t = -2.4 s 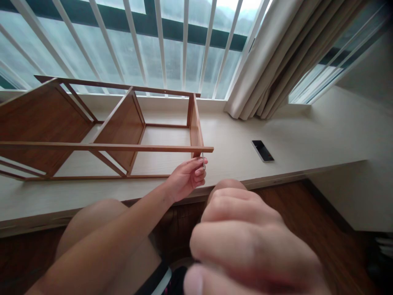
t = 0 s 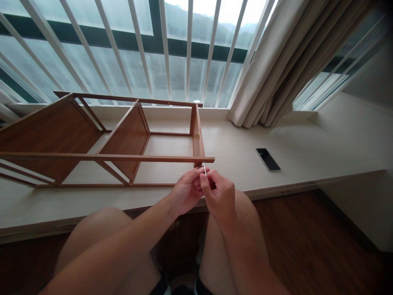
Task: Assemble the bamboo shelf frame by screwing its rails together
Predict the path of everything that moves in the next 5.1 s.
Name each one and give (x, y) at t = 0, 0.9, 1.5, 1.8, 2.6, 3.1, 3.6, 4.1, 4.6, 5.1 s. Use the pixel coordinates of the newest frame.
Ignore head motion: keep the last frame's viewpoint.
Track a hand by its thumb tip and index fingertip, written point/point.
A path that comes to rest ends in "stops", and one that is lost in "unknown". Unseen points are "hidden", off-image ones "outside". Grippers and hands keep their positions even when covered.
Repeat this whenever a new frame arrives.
small metal screwdriver: (204, 171) (204, 168) (206, 171) (205, 172) (205, 168) (204, 166) (206, 168) (205, 167) stops
left hand: (205, 170)/(207, 173) (205, 166)/(206, 170) (205, 166)/(208, 168) (204, 167)/(207, 167) (206, 164)/(208, 169) stops
right hand: (202, 177)/(205, 186) (205, 173)/(202, 181) (201, 176)/(206, 184) (198, 176)/(207, 185) (202, 172)/(203, 179) (206, 170)/(202, 180) (201, 171)/(203, 181) (202, 169)/(203, 178) (207, 166)/(205, 174) (202, 170)/(201, 181)

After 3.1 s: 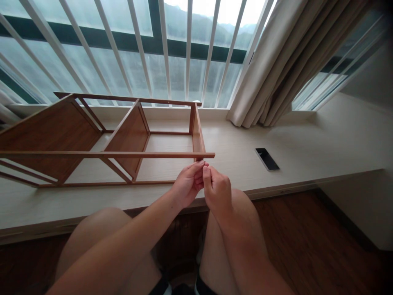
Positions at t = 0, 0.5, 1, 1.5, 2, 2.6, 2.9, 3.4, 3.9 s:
small metal screwdriver: (204, 166) (206, 167) (205, 166) (206, 163) (205, 164) (208, 167) (206, 172) stops
left hand: (206, 162)/(206, 168) (206, 163)/(209, 166) (206, 161)/(208, 165) (208, 160)/(206, 167) (205, 161)/(208, 166) (199, 163)/(197, 162) (201, 169)/(199, 171) (201, 172)/(198, 164) (200, 172)/(199, 164)
right hand: (206, 170)/(202, 179) (201, 171)/(204, 181) (202, 169)/(203, 177) (207, 166)/(206, 174) (203, 170)/(201, 181) (210, 172)/(212, 186) (209, 177)/(211, 191) (204, 180)/(207, 196) (202, 178)/(203, 193)

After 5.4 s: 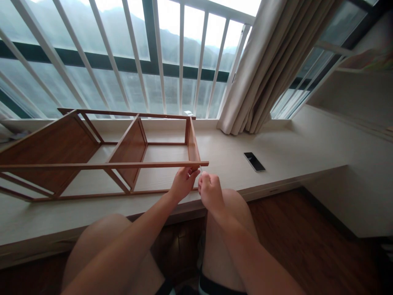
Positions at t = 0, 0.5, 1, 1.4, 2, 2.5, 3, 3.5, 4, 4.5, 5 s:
small metal screwdriver: (201, 172) (200, 170) (202, 172) (202, 173) (202, 170) (203, 167) (203, 167) (202, 164) (202, 162) (203, 160) (203, 164)
right hand: (202, 173)/(202, 188) (201, 174)/(205, 186) (206, 173)/(201, 190) (210, 178)/(207, 197) (202, 176)/(203, 182) (204, 172)/(206, 179) (203, 169)/(204, 177) (202, 164)/(205, 180) (206, 165)/(205, 183) (213, 160)/(207, 171) (207, 161)/(204, 168)

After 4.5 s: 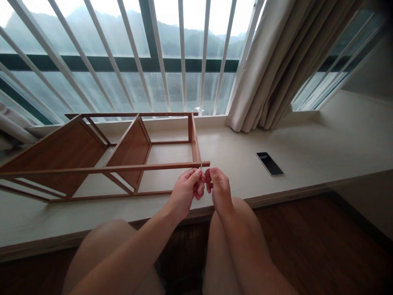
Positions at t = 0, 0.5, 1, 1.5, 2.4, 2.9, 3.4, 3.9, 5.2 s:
small metal screwdriver: (201, 170) (202, 173) (200, 174) (200, 173) (201, 168) (204, 167) (202, 171) (201, 173) (197, 179)
left hand: (202, 170)/(204, 180) (202, 172)/(204, 180) (203, 171)/(204, 178) (203, 177)/(208, 186) (204, 168)/(208, 185) (206, 168)/(211, 186) (204, 172)/(210, 191) (203, 177)/(207, 195) (198, 182)/(198, 200)
right hand: (213, 169)/(207, 180) (206, 169)/(203, 178) (202, 168)/(198, 175) (202, 164)/(196, 169) unknown

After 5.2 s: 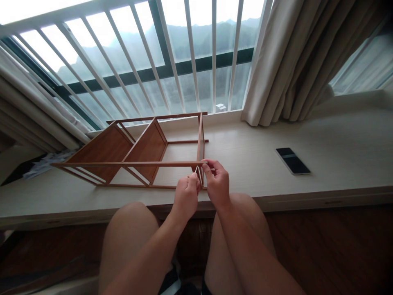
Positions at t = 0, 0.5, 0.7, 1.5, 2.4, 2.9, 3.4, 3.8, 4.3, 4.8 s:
small metal screwdriver: (196, 171) (198, 171) (196, 171) (198, 171) (197, 171) (197, 170) (196, 172) (196, 173) (195, 173) (184, 186)
left hand: (196, 174)/(195, 190) (201, 174)/(200, 190) (198, 173)/(193, 188) (197, 171)/(203, 184) (196, 175)/(194, 188) (197, 169)/(200, 187) (197, 175)/(199, 191) (198, 176)/(200, 193) (199, 177)/(201, 192) (187, 189)/(193, 205)

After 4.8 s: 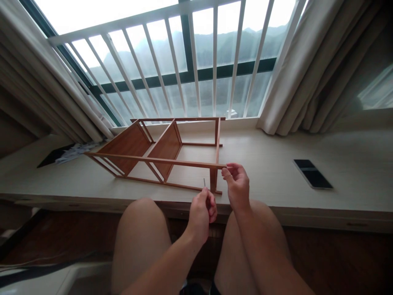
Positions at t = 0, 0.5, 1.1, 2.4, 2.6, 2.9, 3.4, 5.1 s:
bamboo shelf frame: (165, 151) (162, 151) (162, 151) (160, 154) (159, 154) (154, 154) (143, 149) (157, 155)
small metal screwdriver: (204, 184) (198, 190) (206, 187) hidden hidden hidden hidden hidden
left hand: (208, 187)/(212, 203) (202, 195)/(203, 212) (158, 174)/(150, 173) (159, 167)/(157, 171) (157, 166)/(155, 171) (152, 161)/(148, 168) (137, 137)/(133, 139) (135, 135)/(138, 138)
right hand: (226, 169)/(227, 168) (199, 190)/(196, 197) (204, 185)/(205, 186) (210, 177)/(213, 180) (212, 176)/(215, 180) (212, 170)/(219, 178) (205, 140)/(210, 147) (239, 107)/(241, 115)

